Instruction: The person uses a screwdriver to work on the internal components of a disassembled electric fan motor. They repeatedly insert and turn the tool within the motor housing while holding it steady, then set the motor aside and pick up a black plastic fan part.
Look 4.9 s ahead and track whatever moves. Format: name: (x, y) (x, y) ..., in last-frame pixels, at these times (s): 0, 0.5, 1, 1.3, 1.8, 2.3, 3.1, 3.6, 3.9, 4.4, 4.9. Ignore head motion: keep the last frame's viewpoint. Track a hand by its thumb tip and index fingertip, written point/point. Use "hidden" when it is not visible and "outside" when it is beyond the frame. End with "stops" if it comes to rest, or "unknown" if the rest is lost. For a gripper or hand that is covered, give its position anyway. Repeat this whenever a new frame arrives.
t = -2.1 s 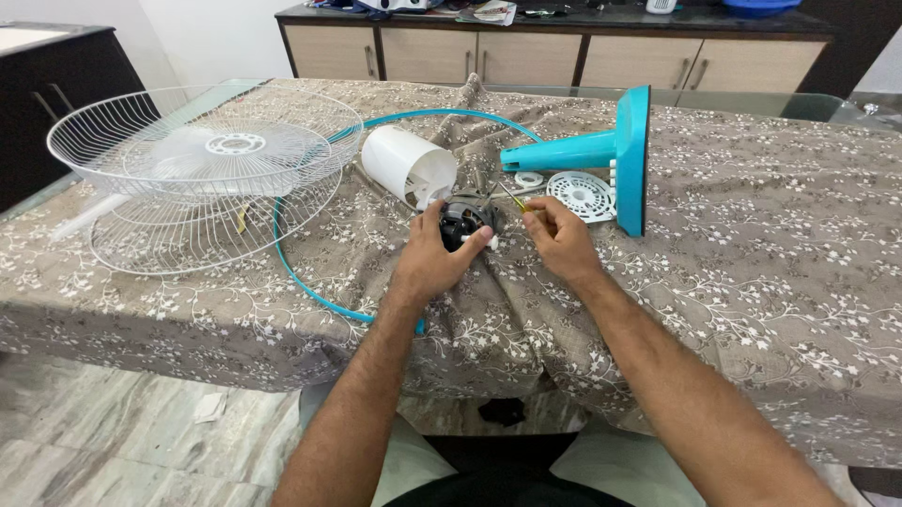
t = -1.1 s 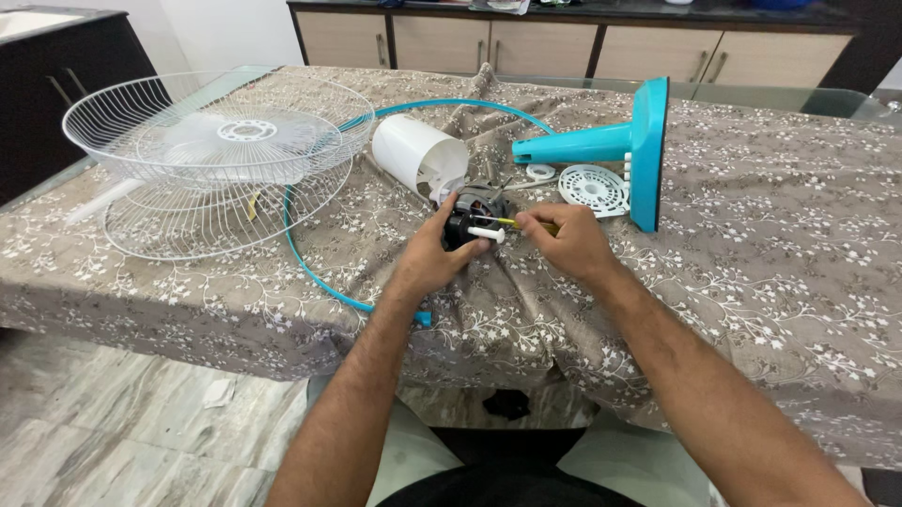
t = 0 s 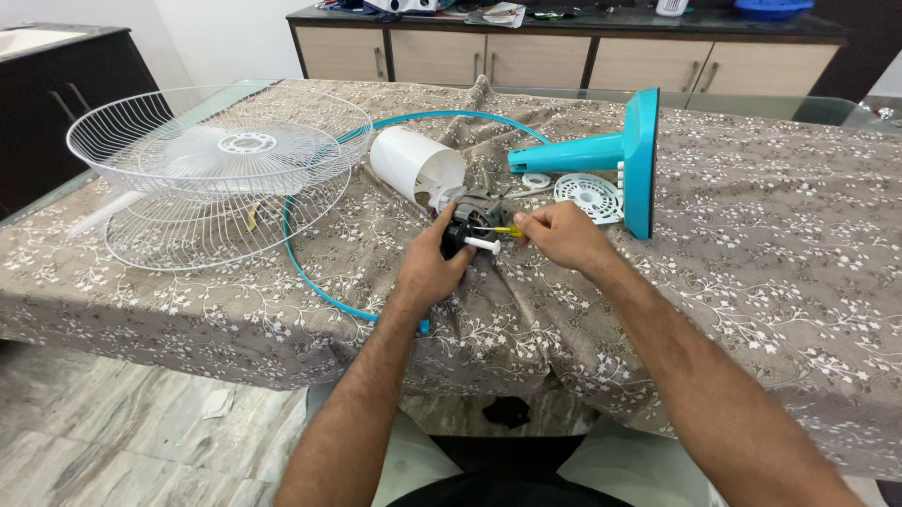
yellow-handled screwdriver: (512, 230) (511, 231) (505, 237) (508, 237) (501, 224) (498, 228) (492, 229) stops
right hand: (517, 219)/(522, 245) (518, 222)/(521, 247) (509, 228)/(519, 263) (506, 247)/(513, 236) (510, 227)/(525, 243) (509, 231)/(525, 250) (498, 229)/(521, 248) (494, 238)/(518, 246) (498, 221)/(529, 257) (498, 224)/(517, 257) (490, 225)/(514, 243)

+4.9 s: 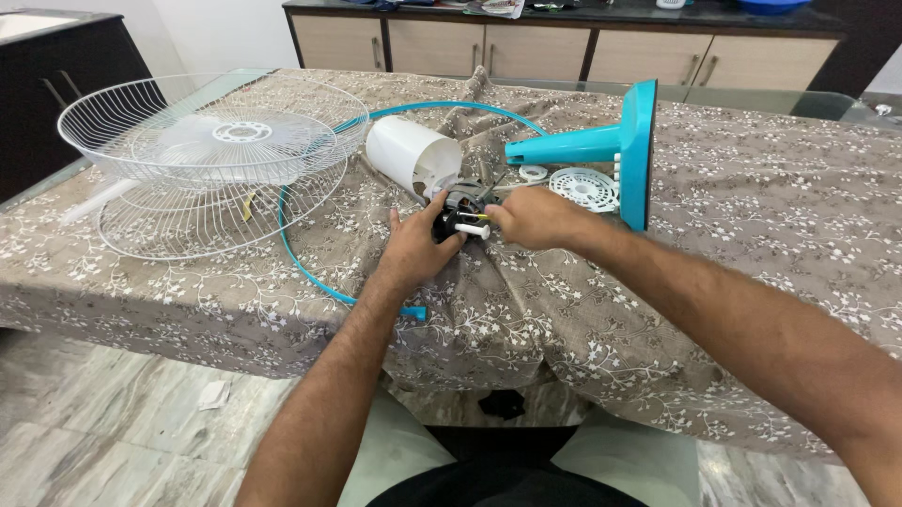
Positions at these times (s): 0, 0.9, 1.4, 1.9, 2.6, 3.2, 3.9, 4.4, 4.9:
yellow-handled screwdriver: (483, 215) (482, 212) (476, 214) (466, 219) (468, 219) (463, 218) stops
black and grey fan motor: (459, 211) (458, 209) (451, 213) (442, 215) (436, 216) stops
left hand: (461, 241)/(441, 190) (459, 240)/(438, 189) (450, 242)/(434, 193) (439, 240)/(421, 191) stops
right hand: (485, 215)/(509, 234) (488, 208)/(510, 216) (481, 212)/(501, 218) (469, 224)/(490, 224) (467, 200)/(496, 229) (462, 212)/(486, 247) (462, 232)/(488, 220) (460, 232)/(490, 217) (463, 233)/(481, 219)

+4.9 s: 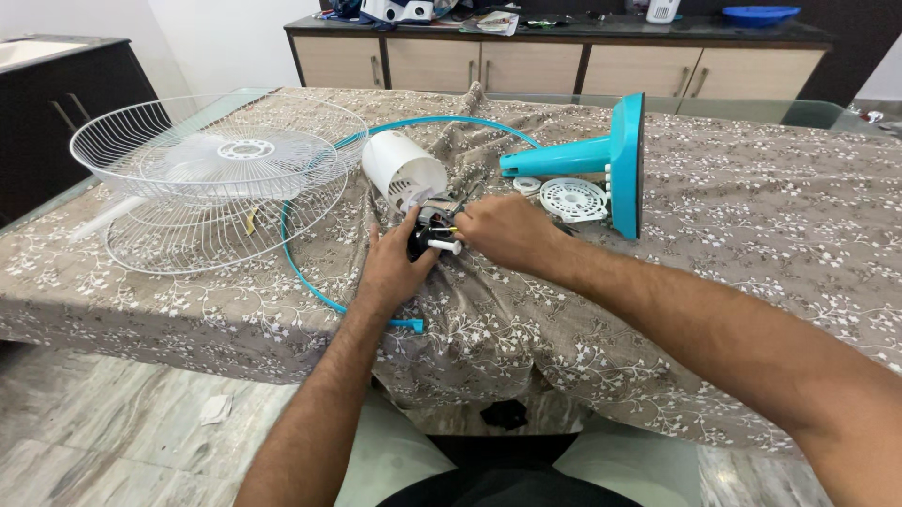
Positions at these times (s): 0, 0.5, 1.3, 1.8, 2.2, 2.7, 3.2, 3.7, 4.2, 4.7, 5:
yellow-handled screwdriver: (452, 230) (454, 229) (472, 222) (473, 226) (489, 264) (489, 241) (489, 241) (489, 240) (469, 245) (476, 242) (498, 239)
black and grey fan motor: (431, 228) (435, 228) (440, 231) (445, 230) (452, 224) stops
left hand: (438, 251)/(414, 204) (439, 251)/(416, 203) (433, 270)/(435, 205) (449, 271)/(442, 205) (460, 265)/(445, 201) (457, 258)/(441, 201) (452, 261)/(444, 202) (451, 261)/(443, 204) (450, 266)/(446, 209) (447, 267)/(449, 208) (458, 270)/(447, 205)
right hand: (459, 243)/(476, 229) (456, 241)/(471, 226) (474, 233)/(468, 241) (474, 242)/(466, 243) (483, 272)/(487, 278) (462, 246)/(467, 240) (467, 252)/(467, 238) (469, 252)/(479, 254) (465, 264)/(457, 216) (464, 263)/(466, 222) (477, 245)/(484, 225)

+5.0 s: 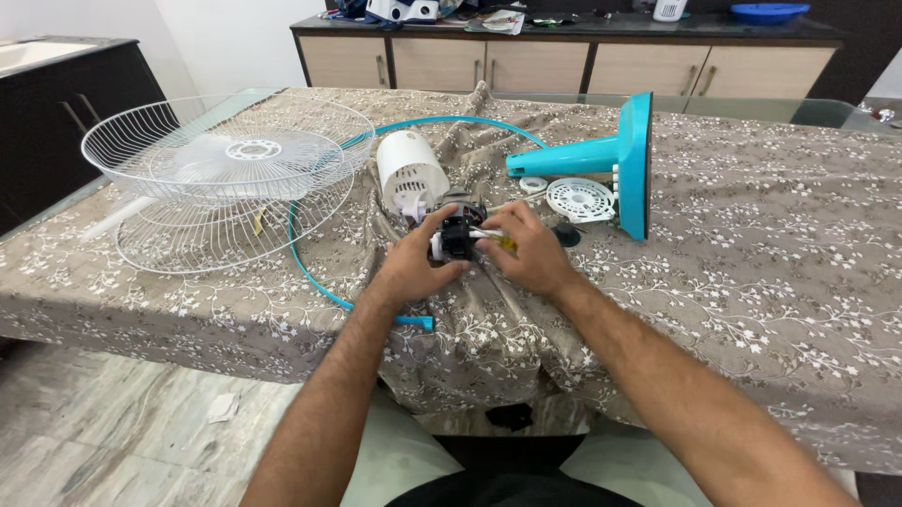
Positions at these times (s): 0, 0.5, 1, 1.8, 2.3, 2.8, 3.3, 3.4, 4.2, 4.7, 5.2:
yellow-handled screwdriver: (502, 241) (511, 198) (513, 190) (495, 189) (447, 215) (512, 190) (509, 197) (506, 196) (474, 259) (470, 245) (465, 248)
left hand: (462, 272)/(451, 207) (466, 250)/(454, 208) (465, 264)/(446, 207) (468, 267)/(448, 210) (467, 265)/(442, 218) (472, 264)/(453, 210) (474, 264)/(454, 210) (474, 264)/(453, 209) (467, 263)/(453, 211) stops
right hand: (481, 247)/(488, 227) (510, 210)/(507, 194) (514, 184)/(510, 184) (493, 187)/(489, 184) (443, 223)/(440, 205) (519, 183)/(511, 178) (512, 189)/(505, 186) (509, 192)/(502, 188) (476, 284)/(466, 261) (464, 278)/(465, 248) (466, 279)/(466, 247)

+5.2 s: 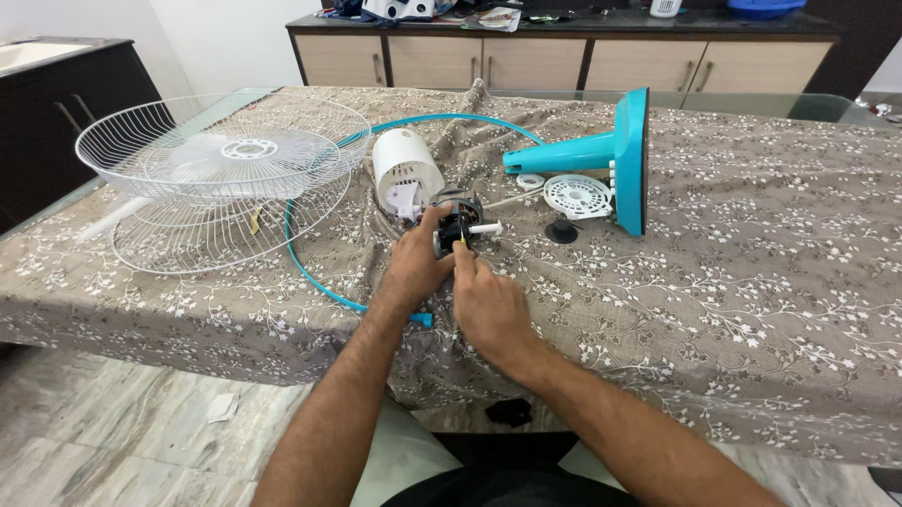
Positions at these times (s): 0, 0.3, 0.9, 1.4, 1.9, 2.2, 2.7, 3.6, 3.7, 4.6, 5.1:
yellow-handled screwdriver: (462, 244) (460, 260) (456, 252) (448, 245) (483, 213) (536, 184) (489, 231) (485, 229) (484, 229) (483, 232) (477, 225)
left hand: (462, 257)/(445, 206) (463, 255)/(445, 205) (452, 261)/(442, 203) (451, 257)/(440, 204) (461, 262)/(436, 205) (443, 262)/(435, 203) (449, 256)/(437, 200) stops
right hand: (464, 275)/(464, 242) (456, 268)/(457, 240) (452, 281)/(442, 255) (442, 281)/(442, 267) (479, 229)/(471, 224) (529, 201)/(528, 175) (492, 236)/(486, 224) (494, 225)/(488, 242) (495, 228)/(488, 245) (495, 227)/(489, 252) (481, 232)/(493, 233)

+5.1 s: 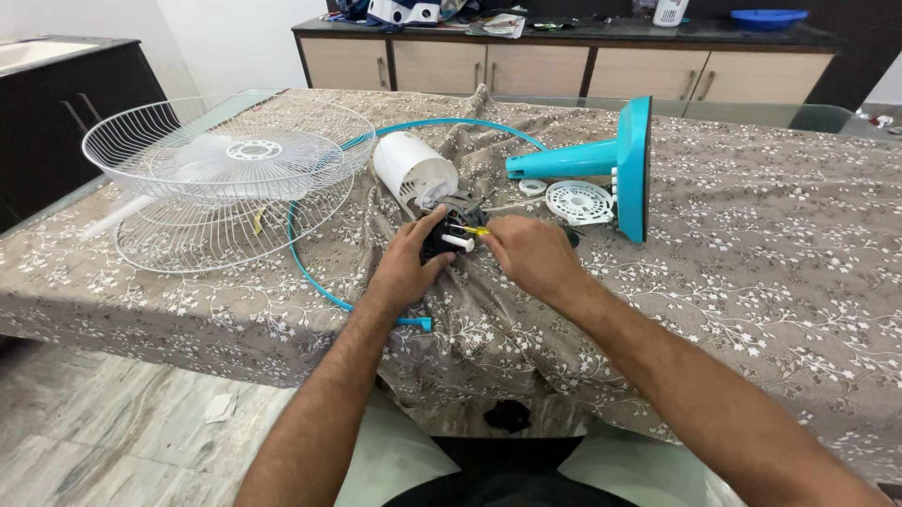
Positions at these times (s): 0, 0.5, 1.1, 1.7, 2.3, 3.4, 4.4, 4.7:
left hand: (452, 260)/(443, 207) (452, 260)/(441, 205) (451, 262)/(442, 207) (447, 233)/(453, 224) (440, 240)/(454, 230) (442, 239)/(454, 232) (438, 240)/(445, 233) (439, 240)/(445, 234)
right hand: (484, 238)/(496, 239) (476, 233)/(496, 243) (480, 229)/(499, 248) (473, 217)/(481, 215) (476, 232)/(497, 235) (472, 223)/(497, 252) stops

